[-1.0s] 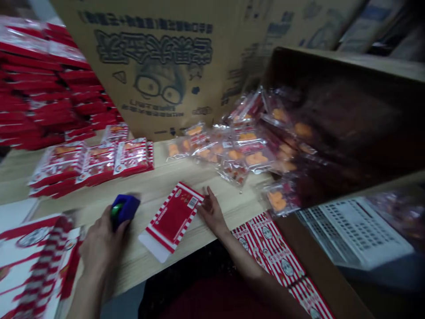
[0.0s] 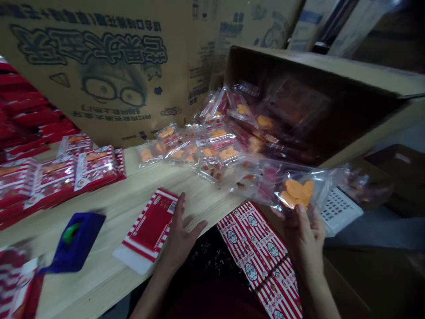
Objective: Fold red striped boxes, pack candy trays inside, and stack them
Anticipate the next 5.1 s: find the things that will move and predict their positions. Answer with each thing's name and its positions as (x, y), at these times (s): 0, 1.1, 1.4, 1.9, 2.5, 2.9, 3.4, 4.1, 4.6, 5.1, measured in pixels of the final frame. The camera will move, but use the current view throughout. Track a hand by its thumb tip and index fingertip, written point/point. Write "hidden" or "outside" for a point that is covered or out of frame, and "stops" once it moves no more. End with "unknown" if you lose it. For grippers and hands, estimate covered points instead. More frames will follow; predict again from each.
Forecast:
red striped box: (151, 228) (160, 230) (162, 232) (166, 229) (165, 236) (163, 234) (150, 249) (137, 230) (144, 235) (138, 238)
clear wrapped candy tray: (280, 186) (72, 318) (87, 314) (106, 281) (115, 276) (118, 264) (112, 265) (133, 209) (150, 228) (144, 229)
left hand: (201, 219)/(185, 194) outside outside (93, 291)/(104, 284) (96, 288)/(101, 285) (97, 263)/(104, 259) (116, 261)/(120, 272) (123, 242)/(122, 227) (122, 237)/(132, 225) (100, 243)/(124, 227)
right hand: (298, 206)/(301, 194) (167, 248)/(136, 224) (168, 252)/(138, 227) (170, 250)/(140, 224) (169, 254)/(139, 231) (163, 253)/(139, 225) (152, 272)/(124, 242) (141, 239)/(170, 192) (156, 217)/(150, 209) (152, 215)/(148, 211)

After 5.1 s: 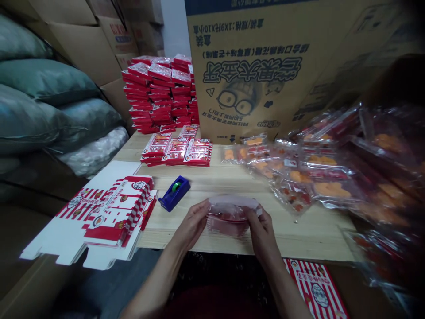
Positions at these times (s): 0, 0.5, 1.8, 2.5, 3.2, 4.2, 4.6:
red striped box: (230, 217) (231, 228) (217, 274) (219, 273) (217, 278) (215, 283) (220, 280)
left hand: (211, 205)/(221, 202) (218, 208)/(223, 209) (206, 241)/(214, 239) unknown
right hand: (245, 207)/(239, 201) (252, 212)/(241, 200) (233, 242)/(227, 241) (226, 236)/(221, 233) (229, 250)/(221, 234) (227, 253)/(217, 244) (230, 246)/(225, 244)

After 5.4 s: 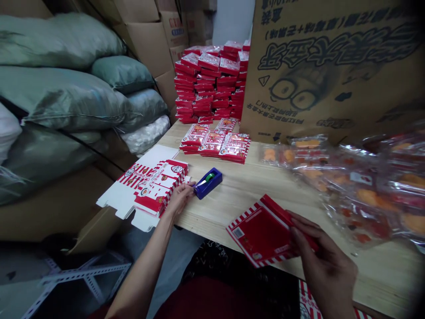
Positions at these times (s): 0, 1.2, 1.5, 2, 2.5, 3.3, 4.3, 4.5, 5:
red striped box: (266, 232) (253, 226) (259, 205) (211, 131) (216, 137) stops
red striped box: (161, 184) (161, 184) (161, 184) (161, 184) (161, 184) (162, 183) (257, 245) (262, 242) (272, 241)
left hand: (196, 186)/(194, 191) (251, 222)/(248, 212) (246, 211)/(245, 202) (208, 137)/(207, 133) (212, 146)/(204, 141) (171, 190)/(167, 180) (256, 220)/(257, 207) (257, 222)/(258, 204) (272, 246)/(268, 224)
right hand: (292, 232)/(288, 225) (268, 242)/(262, 223) (270, 233)/(262, 214) (257, 225)/(248, 210) (248, 217)/(240, 208) (232, 168)/(230, 168) (266, 242)/(260, 224) (272, 239)/(264, 225) (277, 239)/(270, 232)

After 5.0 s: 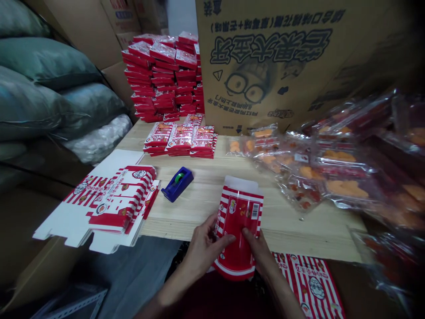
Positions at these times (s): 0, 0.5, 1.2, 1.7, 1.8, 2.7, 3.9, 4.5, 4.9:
red striped box: (238, 229) (230, 232) (236, 249) (230, 266) (230, 265) (221, 265) (228, 269) (228, 274) (232, 259)
left hand: (235, 236)/(232, 215) (220, 228)/(224, 225) (217, 220)/(209, 202) (213, 221)/(211, 229) (214, 219)/(211, 228) (209, 222)/(214, 216) (220, 229)/(230, 224) (218, 237)/(229, 231) (185, 198)/(182, 189)
right hand: (242, 226)/(238, 220) (250, 236)/(242, 213) (254, 226)/(257, 203) (245, 226)/(243, 223) (244, 222)/(243, 222) (236, 222)/(234, 220) (242, 228)/(237, 228) (242, 239)/(235, 233) (251, 227)/(245, 221)

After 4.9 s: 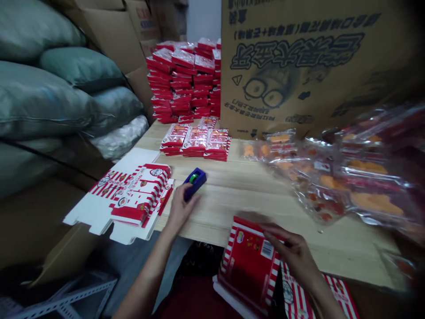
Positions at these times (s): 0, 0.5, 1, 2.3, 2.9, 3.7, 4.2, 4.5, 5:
red striped box: (248, 263) (251, 223) (245, 227) (266, 226) (240, 210) (245, 213) (245, 224) (245, 224) (239, 211)
clear wrapped candy tray: (372, 186) (372, 186) (372, 186) (372, 186) (372, 186) (351, 194) (270, 212) (219, 207) (179, 209)
left hand: (200, 198)/(197, 189) (188, 186)/(183, 192) (180, 195)/(178, 201) (240, 217)/(244, 215) (239, 217)/(243, 206) (262, 216)/(270, 203) (243, 200)/(246, 179) (203, 204)/(206, 197) (171, 219)/(169, 215)
right hand: (268, 233)/(260, 226) (274, 229)/(266, 218) (265, 234)/(257, 225) (310, 220)/(306, 211) (273, 214)/(277, 209) (358, 223)/(359, 229) (305, 231)/(299, 229) (281, 205)/(263, 206) (236, 239)/(229, 198)

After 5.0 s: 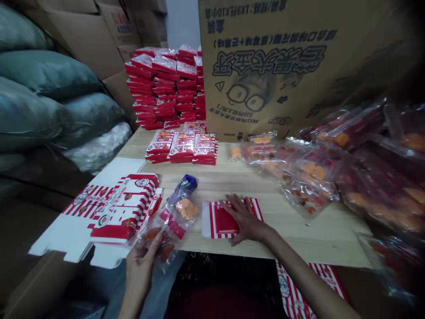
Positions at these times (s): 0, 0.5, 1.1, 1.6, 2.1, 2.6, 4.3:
red striped box: (232, 218) (238, 227) (238, 230) (229, 235) (238, 222) (237, 273) (235, 291)
clear wrapped candy tray: (169, 225) (185, 246) (200, 235) (200, 225) (234, 200) (238, 248) (234, 245)
left hand: (162, 237)/(160, 232) (176, 251)/(177, 252) (205, 234)/(200, 232) (202, 223)/(201, 225) (226, 230)/(214, 204) (229, 241)/(233, 237) (221, 244)/(226, 233)
right hand: (232, 248)/(221, 205) (235, 251)/(222, 208) (235, 254)/(220, 214) (224, 252)/(219, 213) (226, 240)/(260, 206) (252, 241)/(247, 223) (249, 239)/(244, 226)

